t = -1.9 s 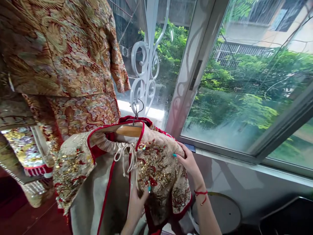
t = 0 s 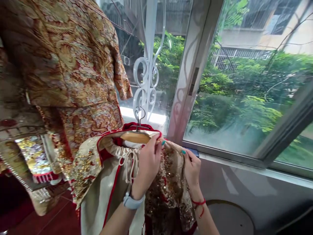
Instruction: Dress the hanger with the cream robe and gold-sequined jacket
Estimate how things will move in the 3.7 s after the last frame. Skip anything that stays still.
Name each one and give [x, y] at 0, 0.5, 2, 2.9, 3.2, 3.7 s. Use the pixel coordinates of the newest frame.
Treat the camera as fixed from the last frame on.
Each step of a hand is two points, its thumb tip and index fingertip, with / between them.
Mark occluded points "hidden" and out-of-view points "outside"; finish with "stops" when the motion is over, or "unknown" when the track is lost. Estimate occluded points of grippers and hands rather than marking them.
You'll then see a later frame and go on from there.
gold-sequined cream jacket with red trim: [159, 180] [152, 183] [112, 176] [127, 178] [127, 173] [138, 175]
left hand: [158, 142]/[159, 136] [97, 170]/[87, 158] [93, 208]/[82, 208] [135, 189]/[136, 184] [133, 182]/[133, 178] [132, 179]/[132, 171]
right hand: [183, 151]/[177, 149] [171, 161]/[173, 147] [161, 190]/[164, 185] [145, 197]/[138, 197] [147, 194]/[139, 192] unknown

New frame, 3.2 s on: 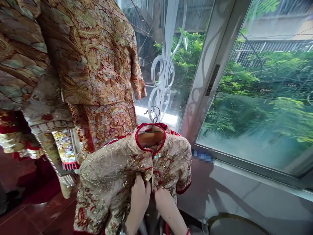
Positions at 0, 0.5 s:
gold-sequined cream jacket with red trim: [139, 171] [150, 175]
left hand: [146, 182]/[145, 177] [144, 178]/[145, 171]

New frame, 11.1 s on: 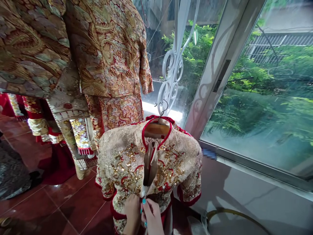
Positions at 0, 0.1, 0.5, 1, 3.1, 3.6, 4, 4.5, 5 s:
gold-sequined cream jacket with red trim: [142, 170] [142, 170] [148, 169] [149, 165] [149, 172] [150, 168] [149, 167] [151, 168] [146, 172]
right hand: [143, 199]/[143, 213] [145, 194]/[145, 207] [153, 181]/[150, 194] [155, 166]/[154, 179] [171, 185]/[170, 187] [192, 144]/[193, 137] [193, 138]/[192, 143] [182, 132]/[180, 134] [176, 139]/[177, 132]

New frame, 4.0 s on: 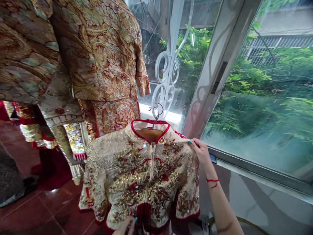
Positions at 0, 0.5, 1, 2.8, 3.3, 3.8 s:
gold-sequined cream jacket with red trim: [145, 176] [145, 178] [141, 182] [141, 176] [140, 175] [146, 175]
right hand: [190, 144]/[190, 149] [178, 138]/[177, 140] [172, 145]/[174, 138] [191, 150]/[189, 146] [194, 147]/[193, 151] [190, 151]/[188, 152]

